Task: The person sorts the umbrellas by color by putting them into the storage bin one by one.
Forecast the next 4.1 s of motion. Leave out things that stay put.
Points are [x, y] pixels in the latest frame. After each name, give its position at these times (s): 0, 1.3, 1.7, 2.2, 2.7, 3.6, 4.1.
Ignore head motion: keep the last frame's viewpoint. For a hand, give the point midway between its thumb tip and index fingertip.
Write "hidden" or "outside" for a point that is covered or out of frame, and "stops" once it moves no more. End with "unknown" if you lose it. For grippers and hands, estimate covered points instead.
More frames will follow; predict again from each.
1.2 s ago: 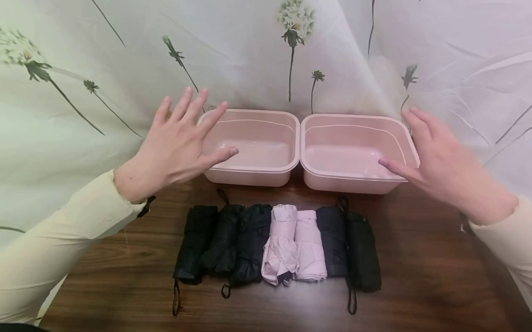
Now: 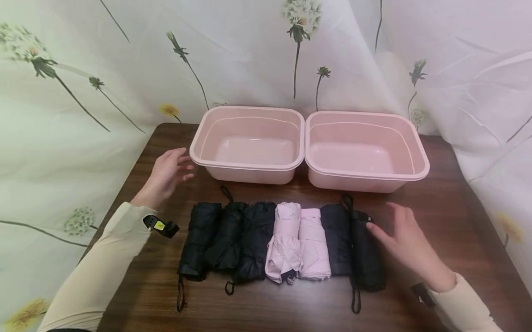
black folded umbrella: [367, 251] [366, 251] [367, 251] [370, 250] [380, 244] hidden hidden
right hand: [368, 212] [351, 227] [352, 226] [357, 225] [366, 214] unknown

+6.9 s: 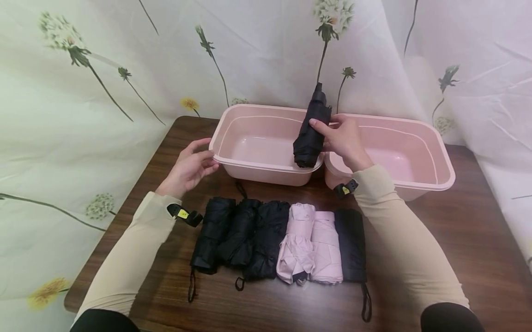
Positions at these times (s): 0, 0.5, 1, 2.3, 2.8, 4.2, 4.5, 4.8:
black folded umbrella: [312, 129] [306, 133] [287, 152] stops
black folded umbrella: [351, 246] [351, 246] [351, 246] [351, 246] [351, 246] [356, 239] stops
right hand: [307, 121] [308, 123] [327, 125] [392, 173] [349, 209] [343, 228] stops

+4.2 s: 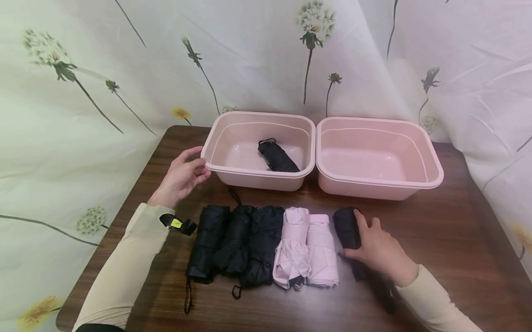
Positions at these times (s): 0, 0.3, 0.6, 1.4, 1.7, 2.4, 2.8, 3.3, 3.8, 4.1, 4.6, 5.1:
black folded umbrella: [351, 241] [351, 241] [352, 240] [358, 231] [362, 225] [370, 203] [377, 180] [375, 149] [356, 128] [342, 118] [313, 117] [284, 121]
right hand: [337, 231] [338, 230] [340, 230] [350, 222] [353, 219] [363, 205] [372, 183] [363, 150] [341, 129] [327, 116] [298, 114] [272, 121]

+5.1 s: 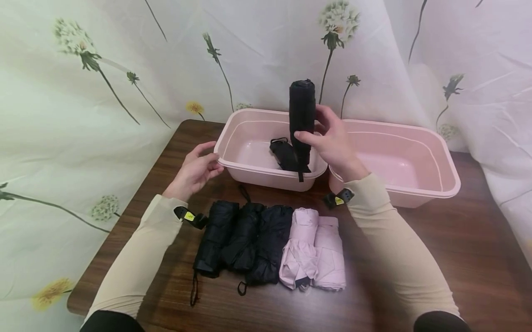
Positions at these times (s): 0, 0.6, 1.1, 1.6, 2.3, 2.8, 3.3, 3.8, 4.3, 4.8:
black folded umbrella: [302, 121] [283, 133] [279, 133] [264, 145] [262, 158] stops
right hand: [289, 120] [273, 128] [269, 128] [269, 134] [298, 126] [327, 123] [367, 150] [340, 206] [315, 230] [316, 232]

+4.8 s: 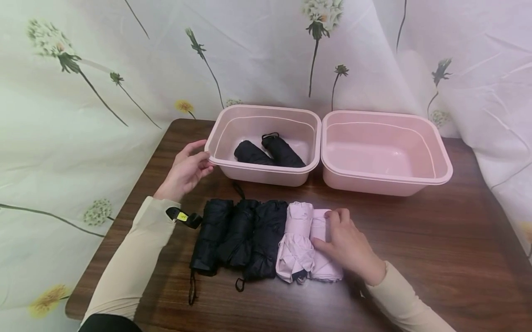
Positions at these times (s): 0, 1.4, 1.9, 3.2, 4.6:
pink folded umbrella: [324, 244] [338, 243] [338, 243] [343, 241] [372, 199]
right hand: [310, 227] [321, 230] [322, 231] [332, 226] [362, 190]

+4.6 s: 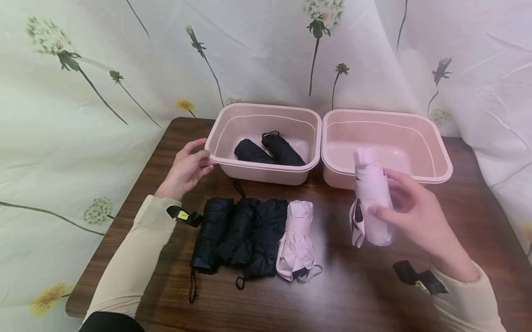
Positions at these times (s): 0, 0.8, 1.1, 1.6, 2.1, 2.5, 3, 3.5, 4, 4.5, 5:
pink folded umbrella: [372, 197] [399, 150] [394, 137] [378, 133] [369, 130] [365, 133] [361, 136] [348, 152] stops
right hand: [362, 189] [390, 143] [385, 135] [371, 128] [363, 126] [361, 128] [360, 129] [360, 139] [360, 142] [353, 153] [307, 195]

